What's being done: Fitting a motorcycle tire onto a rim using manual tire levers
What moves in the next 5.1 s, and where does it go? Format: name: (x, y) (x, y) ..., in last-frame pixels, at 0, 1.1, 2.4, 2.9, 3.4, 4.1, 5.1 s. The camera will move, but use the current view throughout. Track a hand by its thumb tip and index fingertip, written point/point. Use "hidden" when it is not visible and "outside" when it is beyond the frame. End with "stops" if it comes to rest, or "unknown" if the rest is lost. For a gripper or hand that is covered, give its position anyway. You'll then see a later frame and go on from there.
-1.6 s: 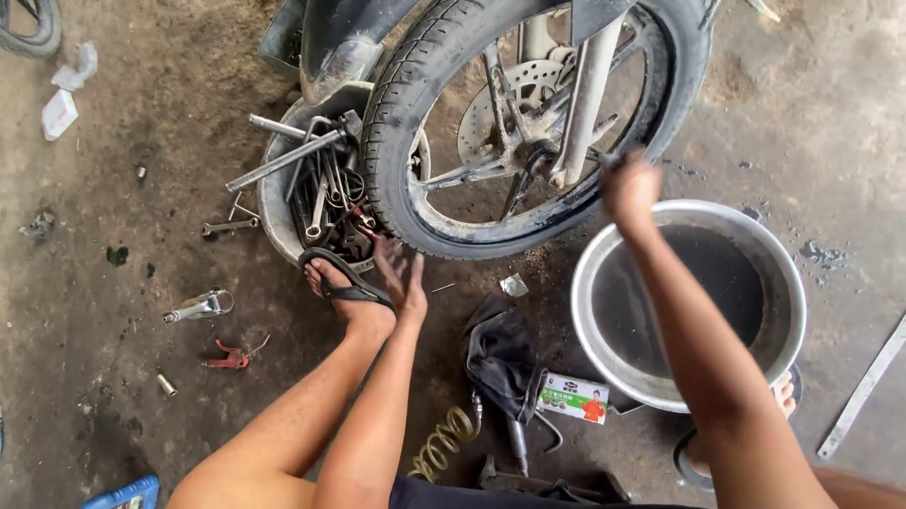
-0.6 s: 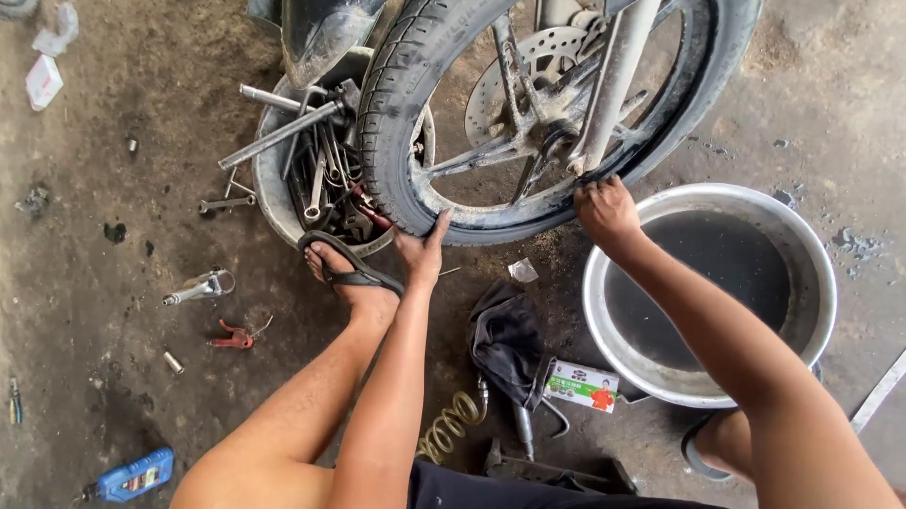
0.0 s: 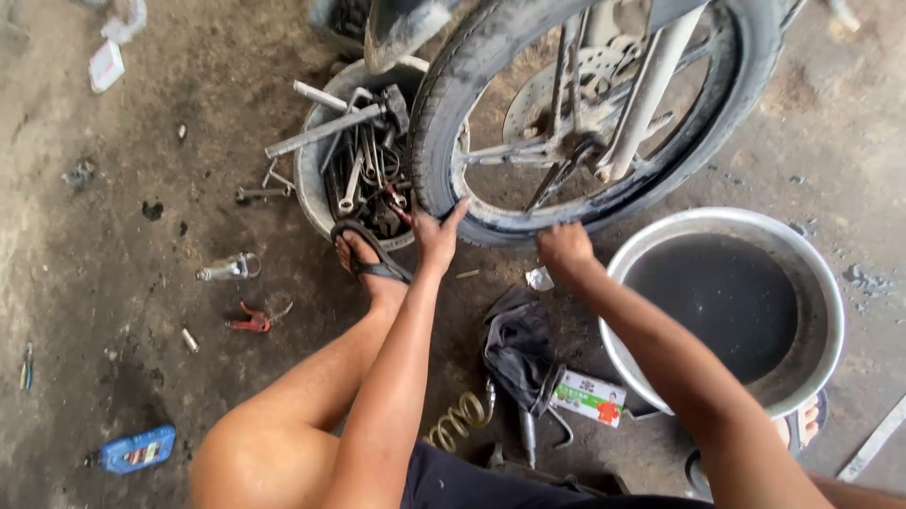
motorcycle front wheel with tire: (587, 102) (584, 84) (606, 89) (594, 94) (596, 88) (555, 192) (577, 112)
bent metal tire lever: hidden hidden (489, 105) (521, 67) (544, 63) hidden (514, 316)
left hand: (465, 202)/(424, 188) (451, 159)/(432, 138) (391, 69)/(408, 74) (383, 120)/(379, 105) (377, 161)/(392, 144) (420, 163)/(423, 172) (422, 140)/(422, 123)
right hand: (549, 253)/(550, 254) (414, 165)/(450, 156) (457, 92)/(477, 120) (466, 51)/(525, 42) (566, 43)/(594, 41) unknown

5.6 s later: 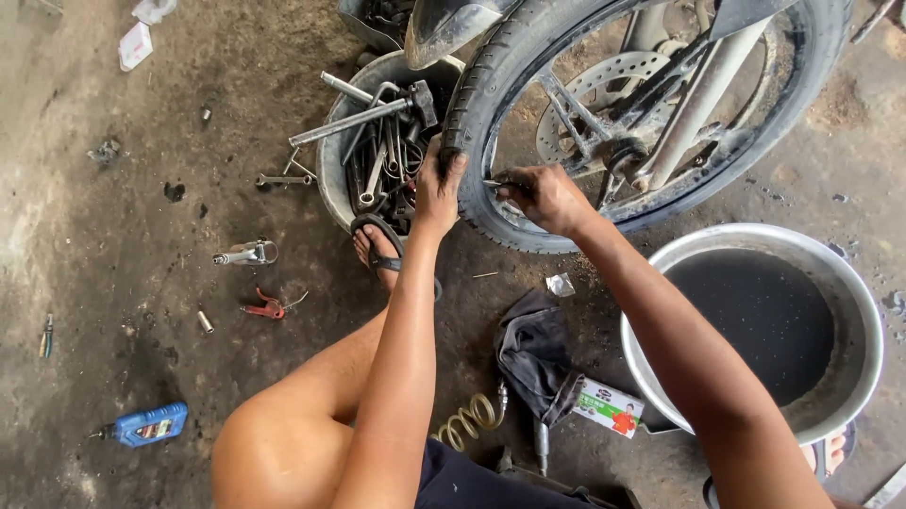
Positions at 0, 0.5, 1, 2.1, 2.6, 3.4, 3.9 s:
motorcycle front wheel with tire: (634, 107) (632, 103) (626, 108) (626, 114) (631, 110) (638, 111) (659, 106)
bent metal tire lever: (507, 184) (493, 188) (495, 233) (514, 245) (516, 216) (500, 246) (511, 247)
left hand: (463, 151)/(463, 139) (484, 177)/(457, 153) (490, 172)/(472, 151) (484, 200)/(463, 180) (508, 221)/(483, 198) (499, 93)/(446, 72) outside/(549, 1)
right hand: (499, 193)/(506, 201) (484, 210)/(489, 202) (499, 247)/(495, 231) (516, 257)/(521, 246) (525, 235)/(522, 228) (498, 244)/(497, 260) (509, 249)/(515, 264)

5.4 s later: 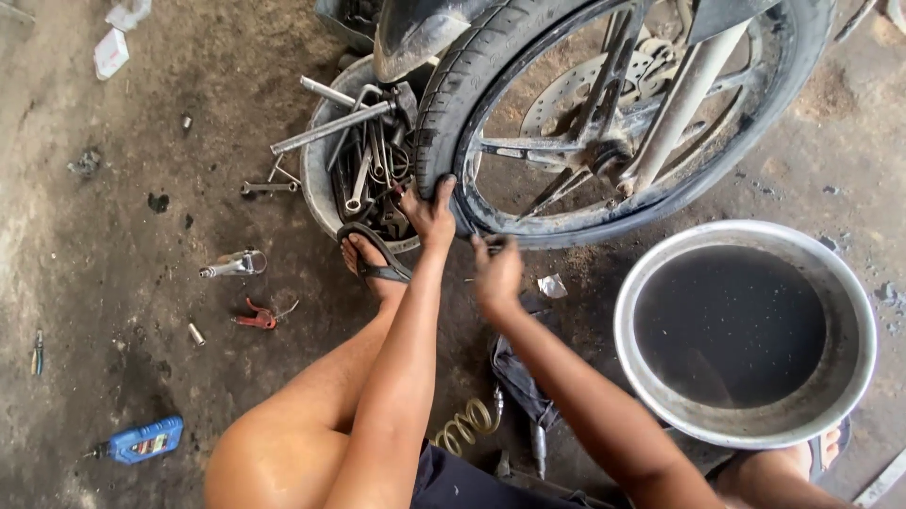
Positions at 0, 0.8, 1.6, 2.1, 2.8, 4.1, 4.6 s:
motorcycle front wheel with tire: (616, 110) (616, 115) (609, 113) (617, 106) (619, 111) (621, 104) (624, 93)
bent metal tire lever: (493, 246) (515, 226) (490, 261) (540, 227) (503, 224) (531, 248) (512, 255)
left hand: (447, 176)/(435, 183) (457, 212)/(451, 211) (449, 200)/(440, 194) (457, 120)/(434, 125) (447, 199)/(455, 200) (458, 147)/(425, 138) (456, 146)/(420, 145)
right hand: (474, 235)/(484, 239) (529, 227)/(530, 242) (494, 267)/(502, 262) (535, 237)/(537, 231) (499, 233)/(509, 240) (530, 259)/(537, 263) (499, 255)/(490, 262)

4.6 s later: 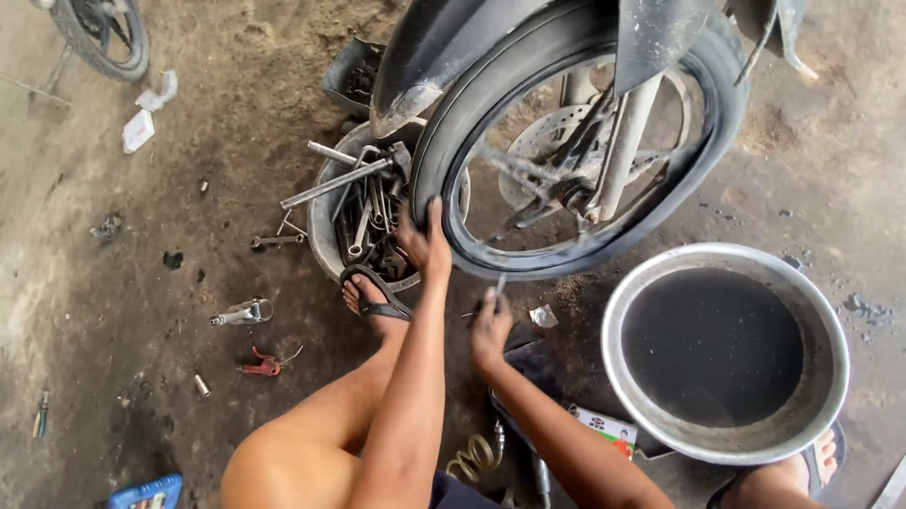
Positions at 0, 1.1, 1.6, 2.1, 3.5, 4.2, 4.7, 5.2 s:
bent metal tire lever: (500, 290) (462, 211) (473, 227) (478, 221) (476, 251) (482, 263) (471, 281) (456, 312)
left hand: (441, 192)/(412, 193) (426, 113)/(423, 124) (562, 25)/(525, 30) (413, 247)/(418, 240) (449, 228)/(434, 226) (441, 224)/(435, 229) (445, 231)/(440, 233) (444, 211)/(430, 196)
right hand: (488, 290)/(480, 298) (439, 221)/(447, 225) (454, 226)/(449, 218) (481, 227)/(477, 228) (480, 257)/(485, 270) (471, 265)/(475, 264) (470, 279)/(477, 281) (457, 317)/(458, 312)

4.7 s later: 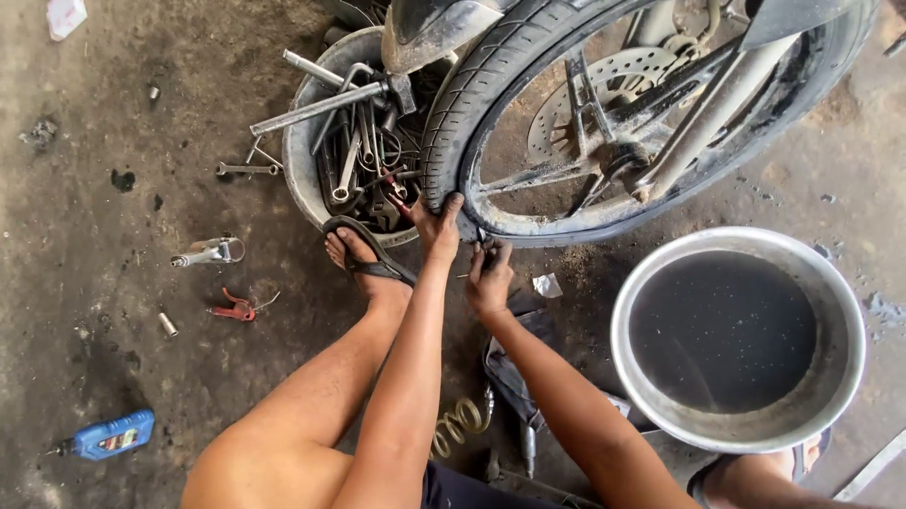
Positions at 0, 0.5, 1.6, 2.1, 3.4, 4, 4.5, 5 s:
bent metal tire lever: (484, 245) (465, 281) (485, 234) (489, 237) (511, 220) (502, 250) (480, 239) (471, 303)
left hand: (461, 187)/(453, 186) (469, 167)/(450, 144) (461, 176)/(450, 172) (467, 189)/(458, 184) (466, 182)/(442, 171) (461, 202)/(444, 190) (462, 153)/(442, 138) (407, 141)/(432, 136)
right hand: (483, 242)/(490, 245) (466, 286)/(468, 281) (480, 227)/(478, 245) (490, 240)/(489, 253) (531, 234)/(519, 233) (504, 238)/(494, 245) (480, 236)/(476, 242) (467, 240)/(497, 202)

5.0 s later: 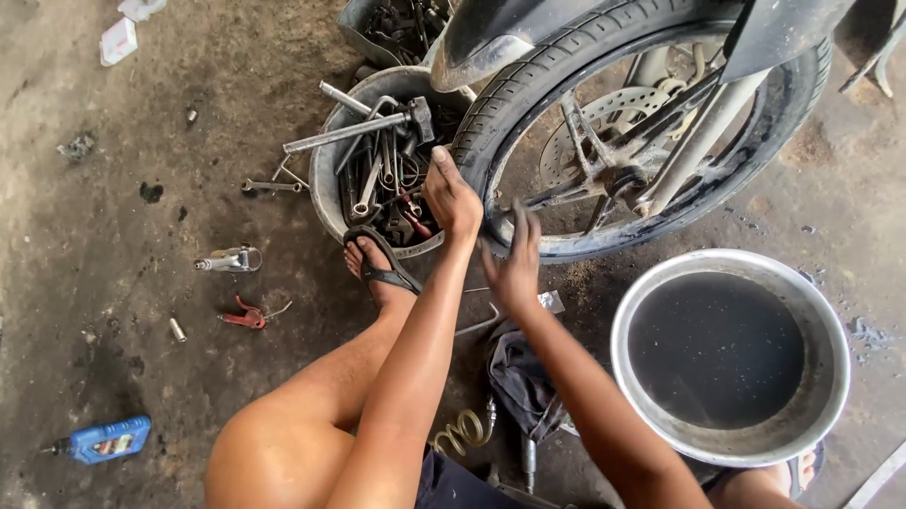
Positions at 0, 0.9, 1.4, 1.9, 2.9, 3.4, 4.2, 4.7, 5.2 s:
motorcycle front wheel with tire: (637, 130) (643, 126) (640, 131) (636, 128) (635, 138) (647, 125) (629, 146) stops
left hand: (435, 154)/(455, 154) (447, 151)/(461, 152) (441, 155)/(456, 146) (446, 175)/(463, 163) (445, 177)/(439, 163) (502, 133)/(468, 129) (427, 208)/(434, 199) (443, 205)/(448, 200) (452, 230)/(438, 221)
right hand: (480, 248)/(508, 215) (484, 218)/(489, 189) (502, 192)/(492, 188) (494, 218)/(498, 189) (494, 221)/(498, 215) (488, 217)/(492, 205) (500, 232)/(500, 221) (501, 225)/(505, 221) (513, 230)/(514, 227)

